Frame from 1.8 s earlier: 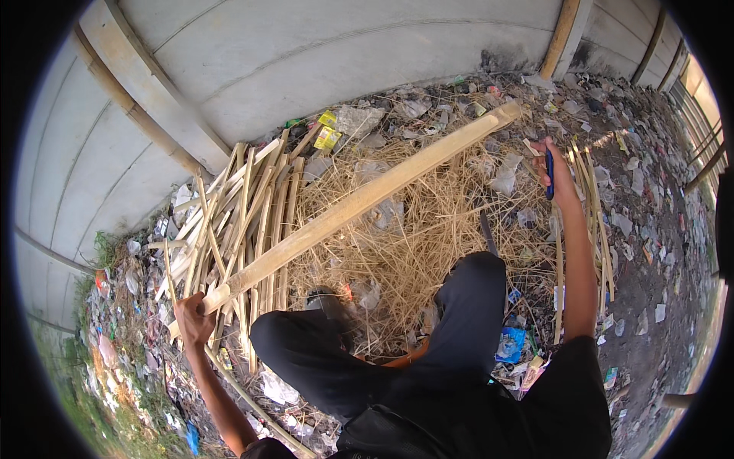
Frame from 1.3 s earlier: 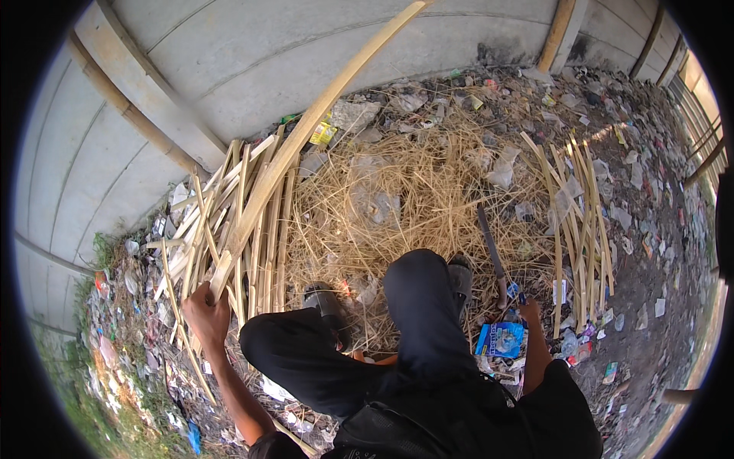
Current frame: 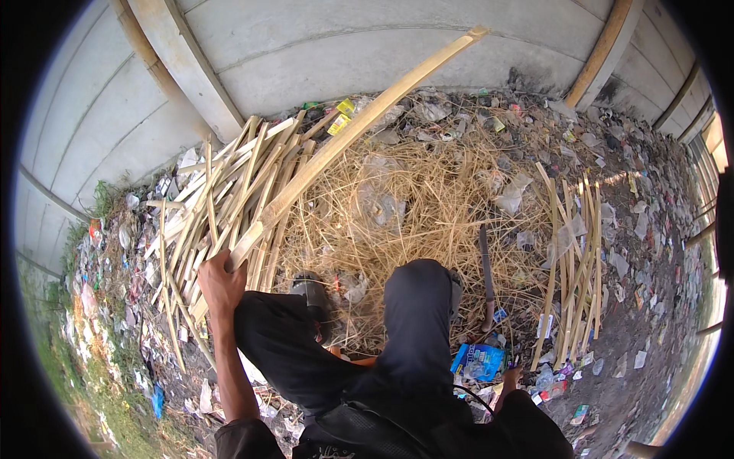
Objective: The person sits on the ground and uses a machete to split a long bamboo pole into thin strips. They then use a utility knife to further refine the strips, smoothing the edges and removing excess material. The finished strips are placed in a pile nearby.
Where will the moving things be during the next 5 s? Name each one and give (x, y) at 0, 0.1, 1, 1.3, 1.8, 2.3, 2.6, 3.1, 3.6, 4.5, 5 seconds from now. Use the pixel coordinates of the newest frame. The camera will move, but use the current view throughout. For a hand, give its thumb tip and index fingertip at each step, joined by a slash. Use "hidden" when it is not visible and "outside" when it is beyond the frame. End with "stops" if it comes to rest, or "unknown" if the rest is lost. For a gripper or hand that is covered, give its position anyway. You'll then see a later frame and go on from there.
long wide bamboo strip: (327, 155) (328, 155) (329, 155) (327, 158) (329, 159) (329, 162) (340, 159) (327, 165) (329, 172) (357, 118) (364, 121)
blue utility knife: hidden hidden hidden hidden hidden hidden hidden hidden (442, 248) (422, 249) (422, 249)
green utility knife: hidden hidden hidden hidden hidden (481, 342) (481, 342) (491, 310) (451, 220) (424, 161) (423, 155)
blue plastic packet: (477, 361) (477, 361) (477, 361) (477, 361) (465, 348) (537, 303) (545, 252) stops
left hand: (238, 263)/(224, 271) (239, 264)/(226, 272) (238, 263)/(225, 272) (235, 267)/(223, 276) (237, 265)/(223, 274) (236, 267)/(221, 276) (244, 264)/(230, 272) (237, 270)/(224, 276) (240, 269)/(229, 273) (272, 239)/(254, 255) (280, 231)/(262, 245)
right hand: (503, 368)/(518, 361) (502, 367)/(514, 363) (521, 363)/(521, 364) (534, 360)/(538, 361) (468, 341)/(482, 338) (544, 311)/(545, 315) (513, 329)/(512, 335) (482, 313)/(489, 314) (454, 220)/(457, 218) (450, 170)/(457, 157) (454, 172)/(437, 153)

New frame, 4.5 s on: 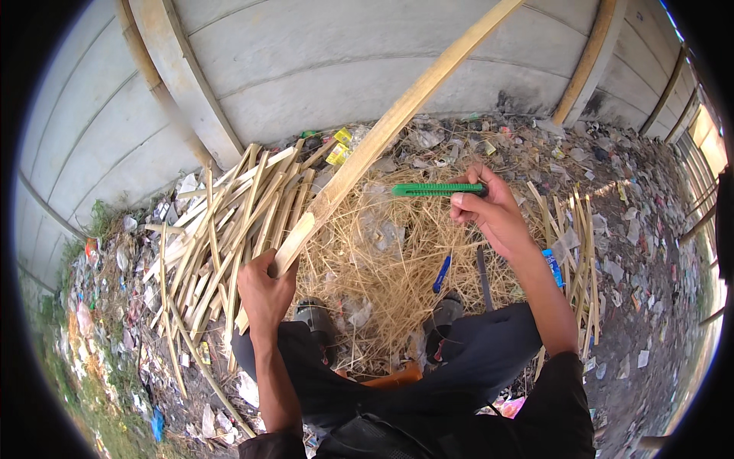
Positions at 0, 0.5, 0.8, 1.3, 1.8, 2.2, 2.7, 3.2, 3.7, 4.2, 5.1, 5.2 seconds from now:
long wide bamboo strip: (369, 149) (375, 152) (365, 138) (342, 133) (337, 134) (340, 133) (336, 131) (411, 162) (397, 160) (403, 160) (413, 162) (414, 163)
green utility knife: (439, 189) (436, 184) (448, 181) (450, 185) (459, 184) (460, 184) (467, 174) (487, 175) (410, 254) (400, 261) (404, 270) (405, 268)
left hand: (289, 263)/(272, 278) (296, 256)/(279, 269) (291, 255)/(277, 267) (280, 245)/(270, 266) (281, 240)/(267, 267) (282, 240)/(265, 269) (283, 237)/(262, 270) (329, 290)/(323, 312) (363, 305)/(360, 315) (366, 304)/(361, 315) (373, 305)/(371, 306) (372, 305)/(369, 310)
right hand: (457, 196)/(462, 184) (460, 198)/(443, 181) (477, 204)/(454, 177) (476, 199)/(459, 189) (475, 194)/(467, 188) (473, 195)/(466, 184) (485, 190)/(476, 176) (493, 208)/(494, 196) (431, 266)/(422, 246) (406, 279)/(407, 249) (402, 288)/(406, 260) (401, 286)/(408, 260)

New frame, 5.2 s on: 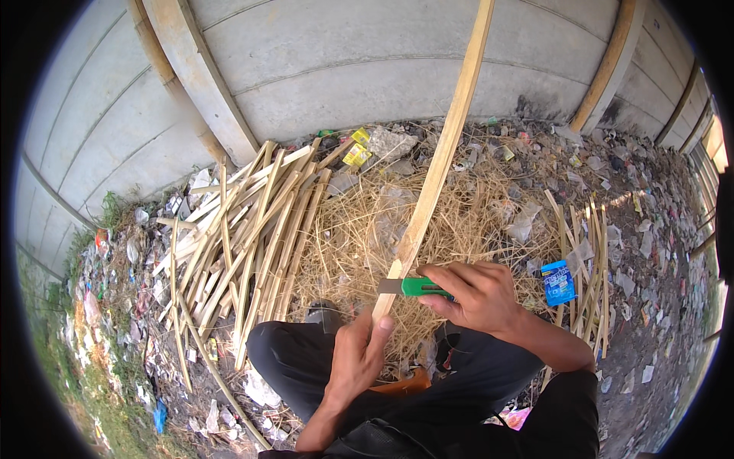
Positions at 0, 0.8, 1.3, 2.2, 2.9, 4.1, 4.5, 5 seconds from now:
long wide bamboo strip: (437, 172) (441, 175) (440, 185) (438, 176) (431, 181) (450, 188) (447, 218) (437, 226)
green utility knife: (427, 287) (440, 265) (488, 222) (434, 279) (450, 277) (451, 267) (489, 224) (464, 255)
left hand: (388, 317)/(384, 321) (384, 317)/(376, 334) (379, 327)/(368, 339) (390, 322)/(374, 335) (384, 333)/(373, 345) (381, 335)/(362, 350) (369, 361)/(349, 371) (354, 391)/(335, 398)
right hand: (420, 301)/(427, 274) (432, 278)/(442, 253) (482, 226)/(484, 211) (425, 291)/(434, 272) (444, 285)/(446, 263) (441, 276)/(446, 257) (479, 226)/(484, 212) (457, 261)/(456, 244)

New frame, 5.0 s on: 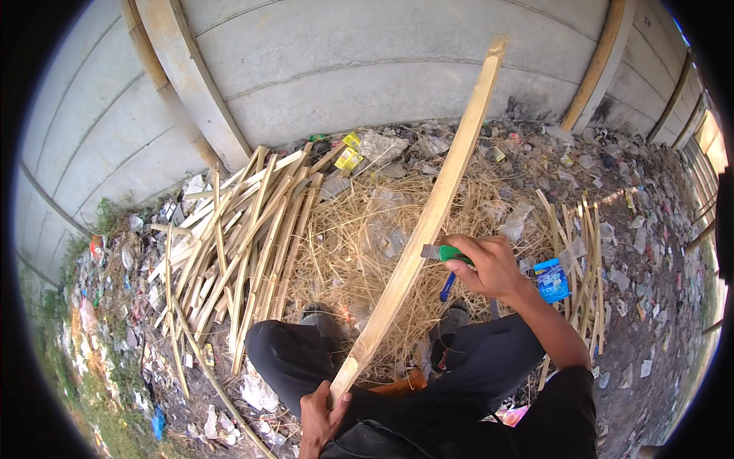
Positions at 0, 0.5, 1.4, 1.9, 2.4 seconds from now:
long wide bamboo strip: (428, 227) (420, 260) (436, 235) (446, 225) (410, 195)
green utility knife: (454, 255) (508, 138) (489, 203) (504, 196) (413, 314)
left hand: (349, 392)/(331, 400) (322, 410)/(310, 411) (361, 372)/(331, 367) (393, 355)/(370, 340) (395, 338)/(373, 315)
right hand: (447, 260)/(446, 244) (510, 139)/(506, 138) (461, 200)/(460, 215) (483, 190)/(476, 208) (407, 327)/(410, 304)

